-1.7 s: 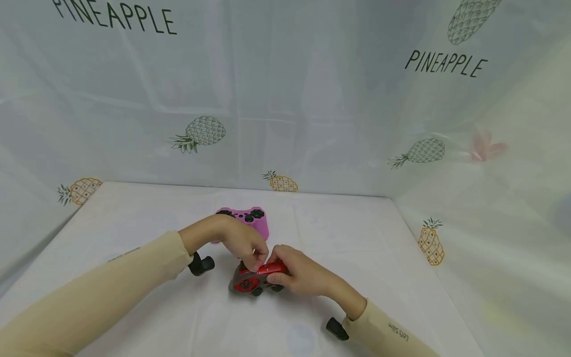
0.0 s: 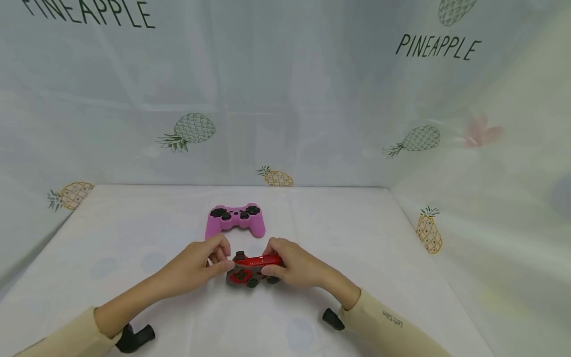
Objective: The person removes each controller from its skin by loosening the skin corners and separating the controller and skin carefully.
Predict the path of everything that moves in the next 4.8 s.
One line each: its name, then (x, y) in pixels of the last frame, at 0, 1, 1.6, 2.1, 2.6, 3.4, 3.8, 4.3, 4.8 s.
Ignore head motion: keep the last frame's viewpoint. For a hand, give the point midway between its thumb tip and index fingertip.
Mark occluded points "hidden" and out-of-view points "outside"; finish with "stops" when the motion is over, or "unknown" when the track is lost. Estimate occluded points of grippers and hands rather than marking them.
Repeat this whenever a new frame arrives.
red game controller: (259, 265) (256, 262) (256, 263) (256, 264) (255, 261) (260, 253) stops
dark gray silicone controller skin: (252, 276) (250, 273) (252, 273) (252, 278) (252, 274) (259, 265) stops
left hand: (230, 265) (234, 266) (220, 275) (217, 289) (227, 266) (243, 259) stops
right hand: (264, 271) (264, 268) (264, 268) (264, 266) (262, 262) (278, 255) (275, 258) stops

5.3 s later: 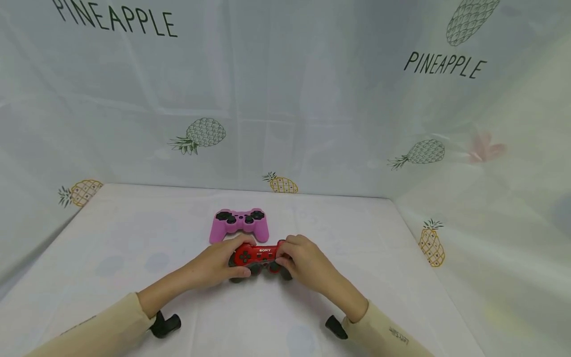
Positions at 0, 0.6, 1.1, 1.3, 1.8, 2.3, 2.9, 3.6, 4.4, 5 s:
dark gray silicone controller skin: (262, 267) (261, 267) (262, 267) (262, 268) (263, 267) (262, 268) (252, 267) stops
right hand: (279, 266) (279, 268) (278, 275) (279, 277) (280, 279) (279, 275) (259, 268) (261, 265) (262, 270) (259, 272)

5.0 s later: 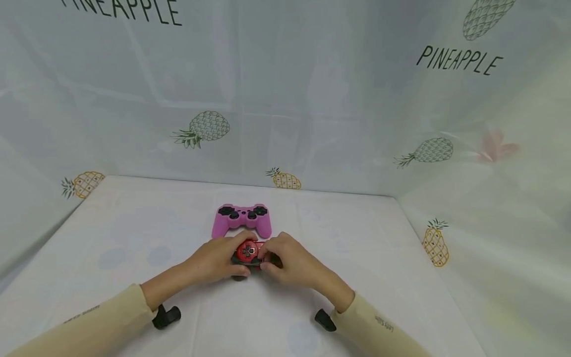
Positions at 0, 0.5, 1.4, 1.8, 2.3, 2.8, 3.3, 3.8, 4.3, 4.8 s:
red game controller: (256, 251) (255, 251) (259, 250) (264, 252) (266, 252) (267, 233) (264, 229) (266, 249) (267, 258) (267, 258)
dark gray silicone controller skin: (252, 264) (249, 265) (250, 266) (253, 269) (266, 265) (266, 247) (263, 240) (264, 258) (266, 267) (265, 269)
left hand: (253, 260) (252, 261) (253, 261) (252, 262) (254, 259) (248, 235) (238, 241) (238, 269) (239, 284) (238, 285)
right hand: (262, 269) (260, 261) (262, 279) (264, 282) (290, 261) (292, 247) (289, 250) (293, 273) (293, 284) (293, 286)

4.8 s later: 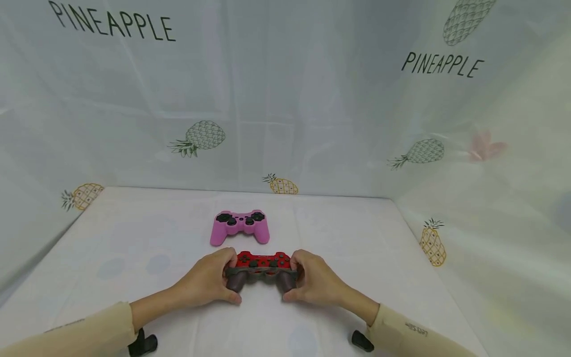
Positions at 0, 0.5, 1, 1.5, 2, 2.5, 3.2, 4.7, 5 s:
dark gray silicone controller skin: (262, 273) (262, 264) (262, 267) (262, 262) (261, 261) (262, 266) stops
left hand: (236, 290) (236, 276) (235, 283) (236, 277) (236, 276) (235, 280) (236, 274) (233, 277) (233, 281)
right hand: (290, 289) (288, 278) (288, 283) (289, 279) (287, 278) (290, 280) (289, 276) (289, 279) (289, 282)

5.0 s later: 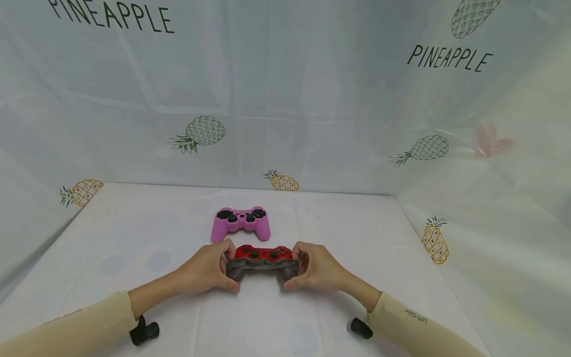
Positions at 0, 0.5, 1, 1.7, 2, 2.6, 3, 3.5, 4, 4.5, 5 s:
left hand: (234, 279) (235, 282) (236, 277) (236, 279) (236, 279) (235, 280) (234, 280) (234, 280) (237, 274) (237, 265) (238, 265)
right hand: (291, 280) (292, 283) (293, 282) (292, 279) (295, 280) (294, 280) (294, 282) (294, 283) (291, 271) stops

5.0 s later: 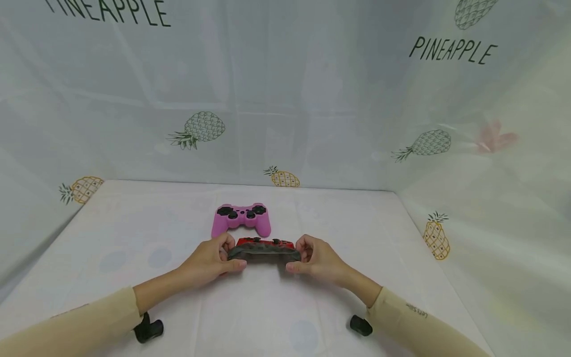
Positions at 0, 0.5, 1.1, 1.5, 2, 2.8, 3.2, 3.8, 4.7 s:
red game controller: (266, 244) (265, 246) (266, 246) (266, 246) (266, 247) (279, 249) (296, 245) (306, 231) (306, 224)
dark gray silicone controller skin: (263, 254) (264, 256) (264, 256) (265, 257) (265, 260) (277, 263) (294, 257) (306, 242) (306, 236)
left hand: (238, 261) (236, 266) (235, 269) (238, 268) (237, 271) (251, 271) (270, 265) (284, 247) (288, 242)
right hand: (293, 265) (293, 267) (294, 267) (294, 270) (295, 273) (308, 277) (326, 271) (334, 254) (333, 246)

